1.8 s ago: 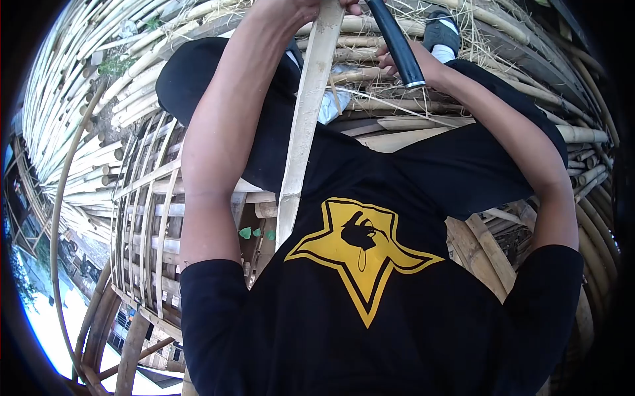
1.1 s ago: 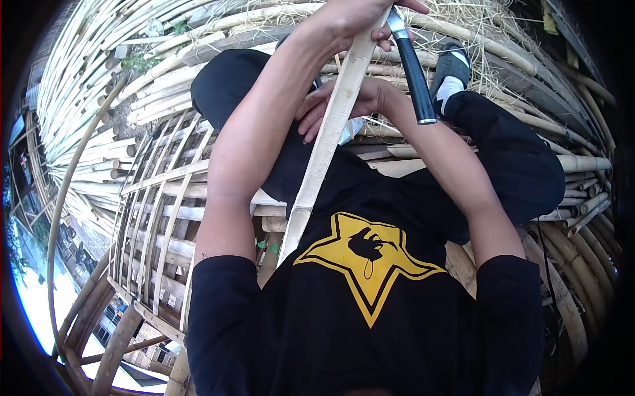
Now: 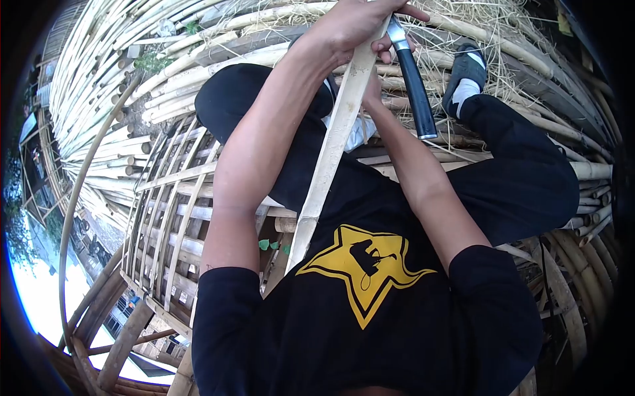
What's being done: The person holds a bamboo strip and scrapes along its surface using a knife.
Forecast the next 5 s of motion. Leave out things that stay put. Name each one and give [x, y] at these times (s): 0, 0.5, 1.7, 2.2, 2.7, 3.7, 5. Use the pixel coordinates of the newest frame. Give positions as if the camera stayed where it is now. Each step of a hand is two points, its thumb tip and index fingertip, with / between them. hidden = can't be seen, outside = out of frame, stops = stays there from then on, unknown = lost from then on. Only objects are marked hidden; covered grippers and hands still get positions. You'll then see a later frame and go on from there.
long flat bamboo strip: [349, 99] [349, 102] hidden hidden [299, 110] [328, 97] [379, 67]
black-handled knife: [402, 48] [402, 48] hidden hidden [379, 52] [395, 44] outside
right hand: [345, 76]/[347, 71] [342, 60]/[339, 67] unknown

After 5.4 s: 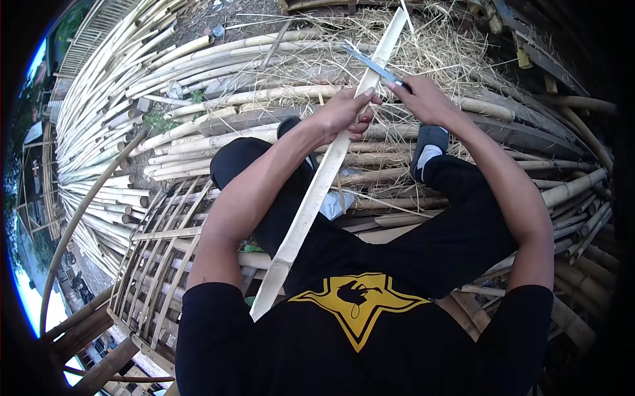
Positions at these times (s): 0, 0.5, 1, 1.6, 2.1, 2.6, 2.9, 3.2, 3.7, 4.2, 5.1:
long flat bamboo strip: [335, 154] [333, 163] [328, 167] [315, 166] [315, 165] [316, 166] [321, 160] [324, 155] [325, 163] [338, 162] [362, 140]
black-handled knife: [393, 79] [378, 99] [389, 90] [442, 65] [383, 94] [410, 74] [403, 70] [393, 70] [406, 78] [457, 58] [444, 40]
left hand: [373, 92]/[379, 104] [373, 102]/[370, 115] [368, 108]/[365, 120] [357, 110]/[353, 120] [360, 107]/[355, 118] [362, 108]/[356, 120] [365, 106]/[362, 118] [367, 107]/[364, 121] [370, 114]/[366, 125] [380, 112]/[379, 123] [413, 71]/[419, 84]
right hand: [390, 83]/[406, 97] [383, 103]/[393, 106] [393, 93]/[404, 99] [444, 66]/[452, 80] [386, 97]/[396, 103] [407, 77]/[414, 87] [402, 66]/[407, 88] [400, 74]/[410, 89] [411, 84]/[420, 91] [449, 43]/[449, 67] [422, 34]/[433, 47]

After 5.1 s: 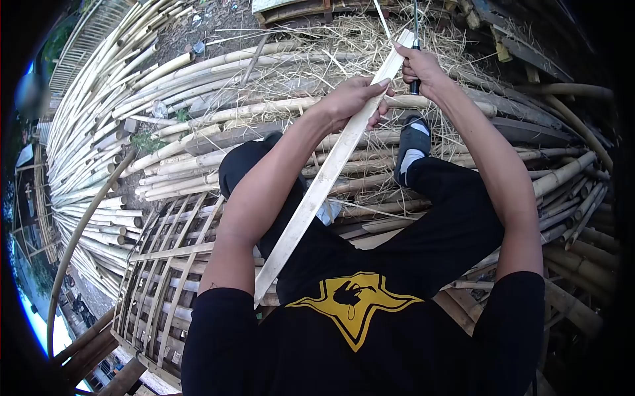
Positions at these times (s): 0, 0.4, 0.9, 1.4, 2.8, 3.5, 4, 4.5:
long flat bamboo strip: [339, 155] [324, 159] [319, 158] [317, 172] [309, 171] [309, 170] [304, 166] [310, 168]
black-handled knife: [416, 48] [386, 52] [373, 87] [407, 70] [443, 70] [362, 86] [457, 67] [361, 88]
left hand: [385, 84]/[392, 95] [369, 87]/[367, 98] [360, 87]/[358, 100] [363, 99]/[359, 110] [355, 93]/[351, 103] [350, 93]/[347, 104] [348, 95]/[344, 106] [351, 94]/[350, 107]
right hand: [393, 43]/[405, 56] [385, 55]/[399, 73] [377, 89]/[390, 99] [409, 72]/[421, 83] [443, 69]/[454, 80] [365, 88]/[380, 97] [453, 66]/[461, 75] [365, 90]/[379, 100]

